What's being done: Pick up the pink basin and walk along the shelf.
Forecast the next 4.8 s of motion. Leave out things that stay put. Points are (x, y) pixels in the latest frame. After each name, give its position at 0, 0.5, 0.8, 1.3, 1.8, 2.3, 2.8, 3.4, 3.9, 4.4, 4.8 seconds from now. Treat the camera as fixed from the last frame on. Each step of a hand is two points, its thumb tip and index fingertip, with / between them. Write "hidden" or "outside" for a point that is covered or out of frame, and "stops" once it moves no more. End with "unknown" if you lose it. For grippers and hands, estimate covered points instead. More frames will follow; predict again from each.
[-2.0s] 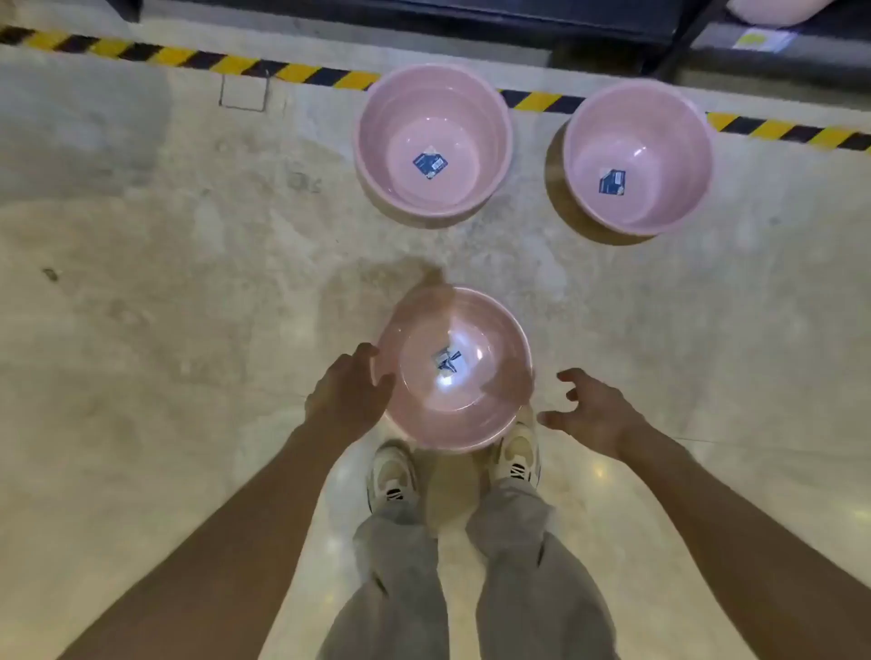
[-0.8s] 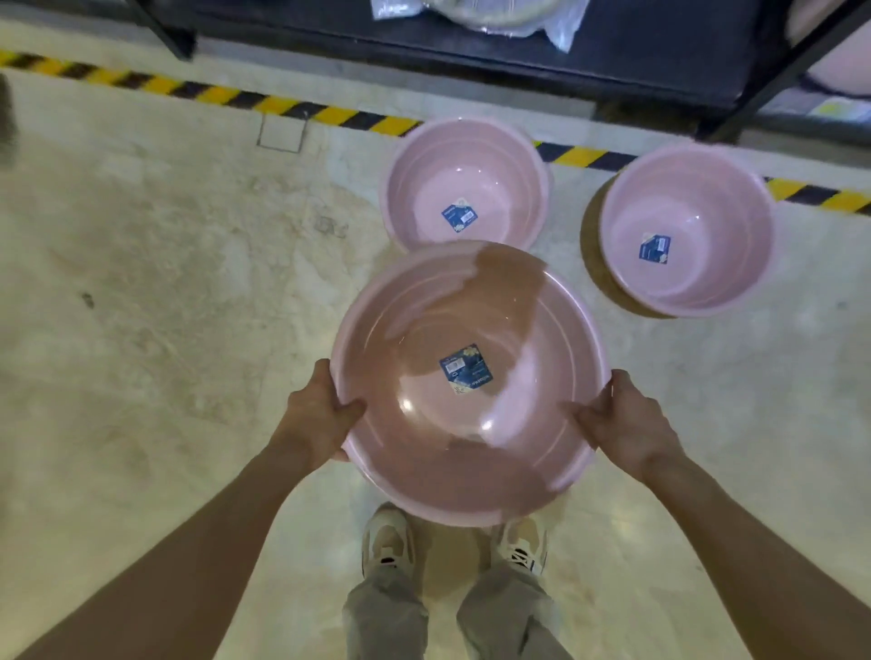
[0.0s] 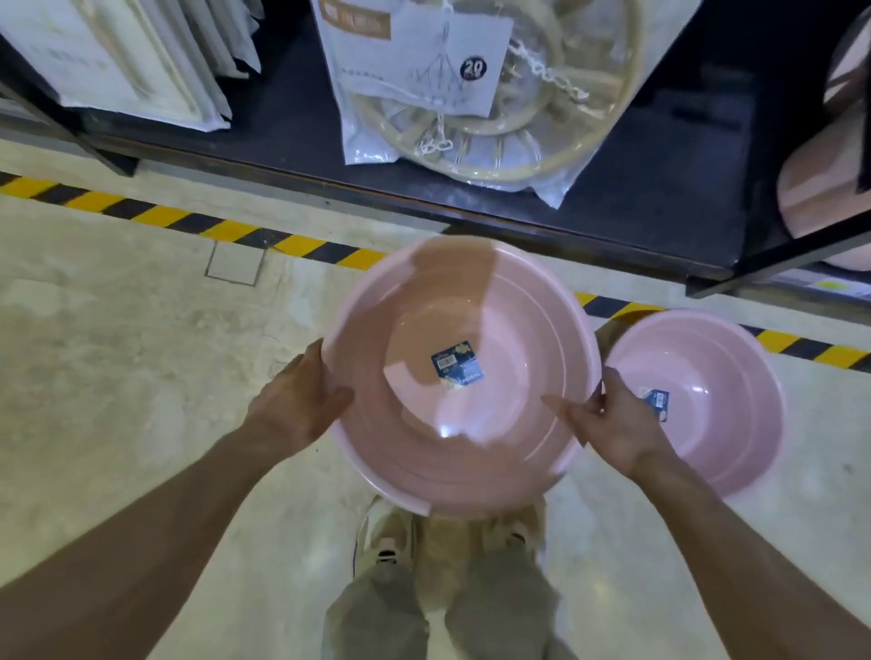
pink plastic basin: (461, 376) (447, 351) (445, 354) (552, 338) (765, 408) (710, 405) (773, 413) hidden hidden hidden hidden
left hand: (352, 390)/(332, 345) (368, 366)/(350, 343) (365, 370)/(347, 366) (442, 339)/(427, 333) (634, 352)/(626, 341) (622, 351)/(624, 338) (680, 341)/(671, 330) unknown
right hand: (549, 394)/(584, 399) (527, 378)/(536, 355) (524, 379)/(532, 364) (634, 377)/(669, 389) (830, 482)/(852, 508) (753, 484)/(769, 487) (820, 502)/(823, 520) unknown

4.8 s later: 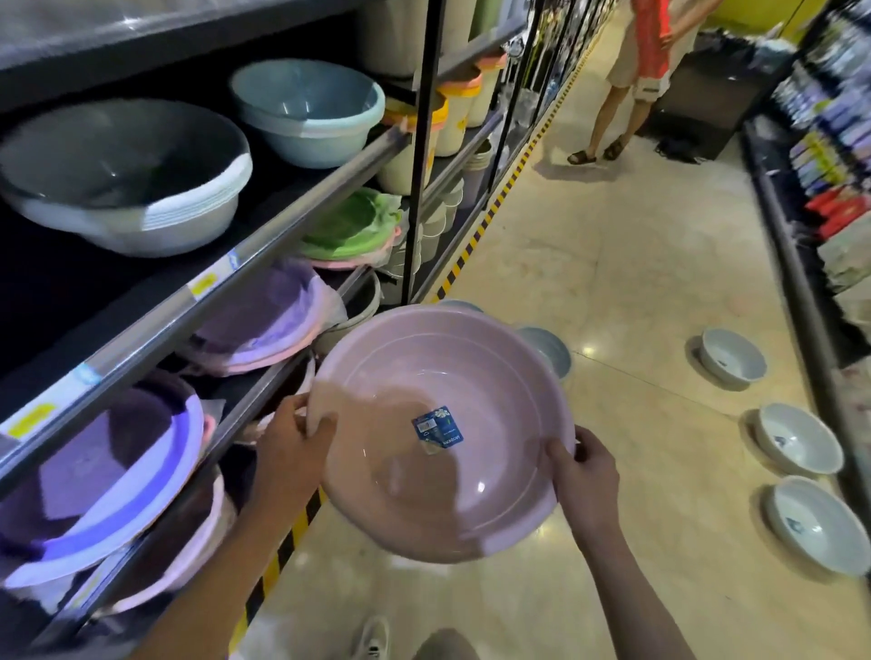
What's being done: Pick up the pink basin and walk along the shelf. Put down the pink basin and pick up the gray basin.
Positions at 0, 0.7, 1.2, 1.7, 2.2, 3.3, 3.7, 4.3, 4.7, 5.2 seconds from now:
pink plastic basin: (440, 431) (458, 334) (436, 378) (418, 413) (413, 416) (403, 434) stops
gray plastic basin: (460, 305) (460, 305) (460, 305) (460, 305) (460, 305) (460, 305) (460, 305) (460, 305) (460, 305) (459, 333)
left hand: (332, 415)/(322, 402) (406, 307)/(394, 300) (390, 358)/(379, 353) (382, 400)/(371, 396) (377, 409)/(369, 403) (473, 333)/(470, 326) (482, 308)/(477, 302) (445, 309)/(436, 310) (436, 322)/(430, 324) (434, 333)/(425, 332)
right hand: (551, 443)/(548, 434) (531, 307)/(528, 312) (481, 359)/(486, 365) (456, 401)/(459, 402) (448, 407)/(454, 406) (527, 355)/(536, 353) (537, 327)/(545, 325) (501, 303)/(506, 304) (488, 315)/(496, 314) (489, 327)/(494, 322)

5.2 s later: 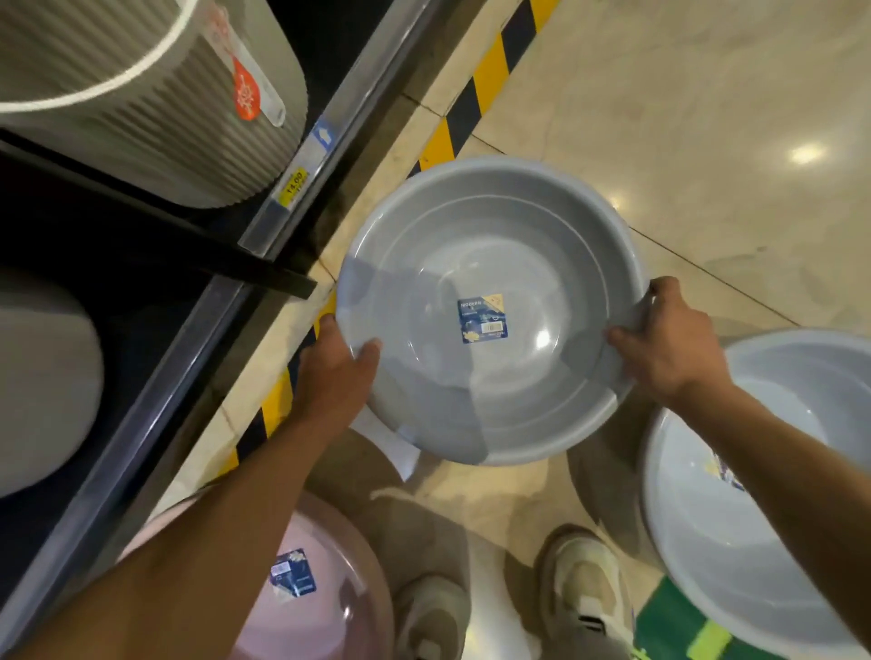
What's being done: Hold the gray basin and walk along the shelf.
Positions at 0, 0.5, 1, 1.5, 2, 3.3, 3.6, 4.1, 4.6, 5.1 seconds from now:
gray plastic basin: (491, 309) (749, 329) outside (803, 515) (818, 518) hidden hidden hidden hidden hidden
left hand: (375, 338)/(351, 321) (485, 305)/(429, 263) (795, 473)/(739, 427) (676, 447)/(647, 416) (695, 446)/(682, 422) unknown
right hand: (610, 329)/(644, 300) outside outside outside outside unknown

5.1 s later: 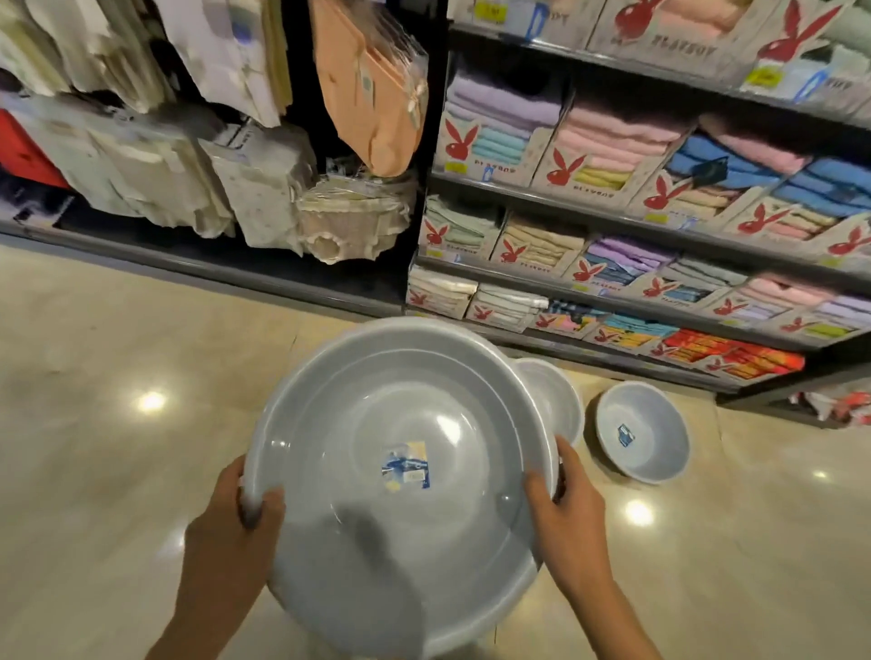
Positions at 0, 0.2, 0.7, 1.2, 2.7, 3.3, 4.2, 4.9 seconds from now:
gray plastic basin: (401, 487) (391, 455) (395, 442) (400, 442) (424, 449) (544, 408) (552, 397) (536, 406)
left hand: (277, 487)/(266, 463) (317, 447)/(301, 433) (348, 443)/(337, 439) (348, 449)/(343, 440) (371, 445)/(366, 428) (489, 381)/(489, 364) (511, 374)/(511, 361) (497, 384)/(494, 374)
right hand: (530, 463)/(538, 425) (478, 450)/(486, 423) (455, 444)/(459, 431) (455, 453)/(458, 441) (478, 468)/(483, 451) (599, 446)/(605, 428) (594, 431)/(595, 424) (572, 438)/(574, 436)

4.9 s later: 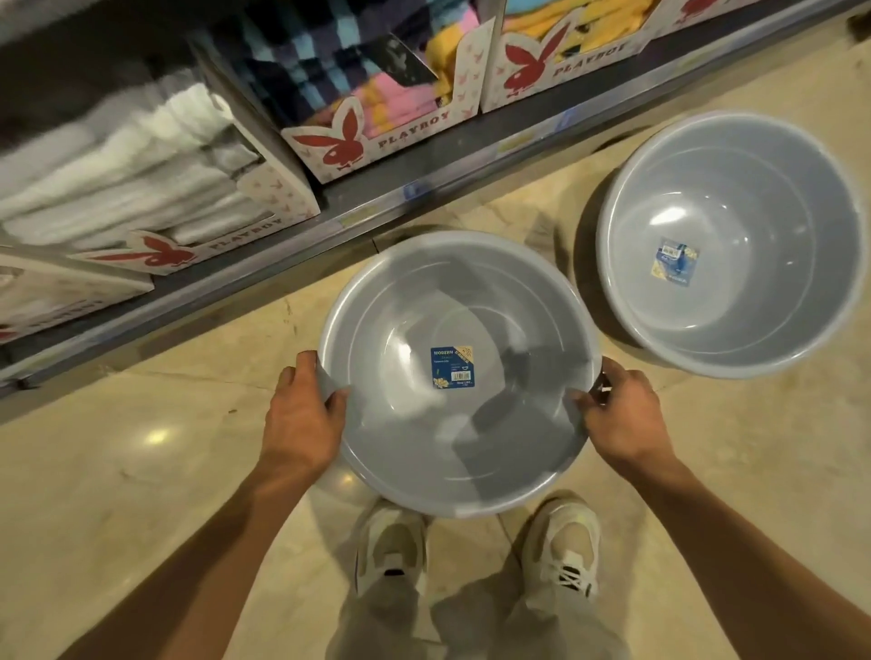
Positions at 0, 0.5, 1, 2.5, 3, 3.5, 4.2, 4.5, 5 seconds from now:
gray plastic basin: (459, 373) (458, 372) (548, 341) (751, 244) (732, 245) (853, 208) hidden hidden hidden
left hand: (342, 389)/(323, 365) (349, 393)/(328, 368) (390, 356)/(365, 314) (636, 219)/(627, 196) (619, 229)/(619, 196) (711, 165)/(720, 121) unknown
right hand: (576, 392)/(578, 376) (565, 395)/(574, 377) (722, 396)/(720, 368) outside/(864, 308) (847, 314)/(839, 304) outside unknown

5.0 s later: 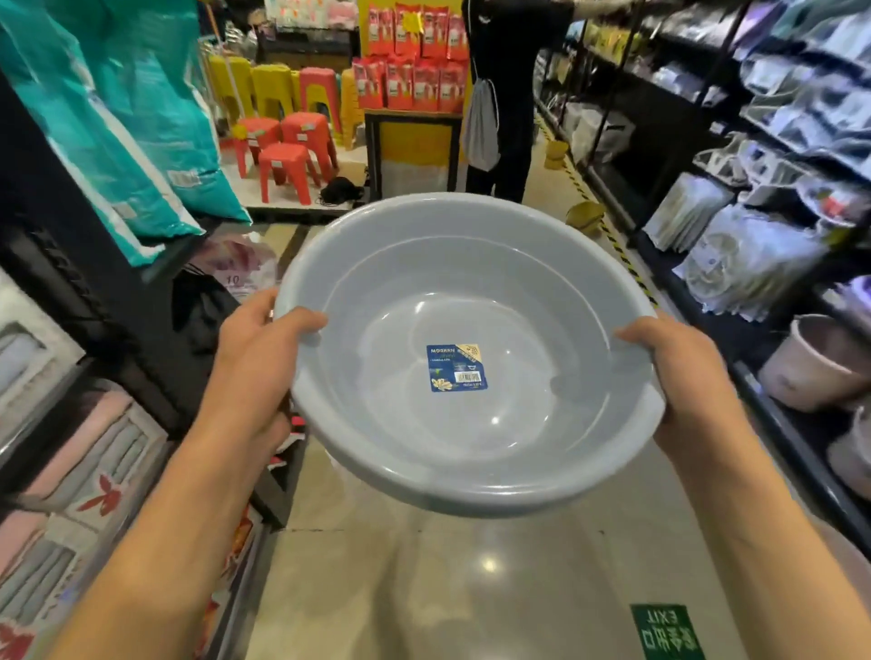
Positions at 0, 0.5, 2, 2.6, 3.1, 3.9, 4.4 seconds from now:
gray plastic basin: (470, 351) (752, 342) outside outside (857, 575) (829, 570) (823, 569)
left hand: (320, 319)/(322, 289) (639, 274)/(652, 256) outside (861, 487)/outside (812, 520)/(820, 513) (791, 516)/(792, 509) (783, 528)/(772, 520)
right hand: (617, 338)/(608, 326) outside outside outside outside (858, 629)/(866, 642) (833, 617)/(844, 623)

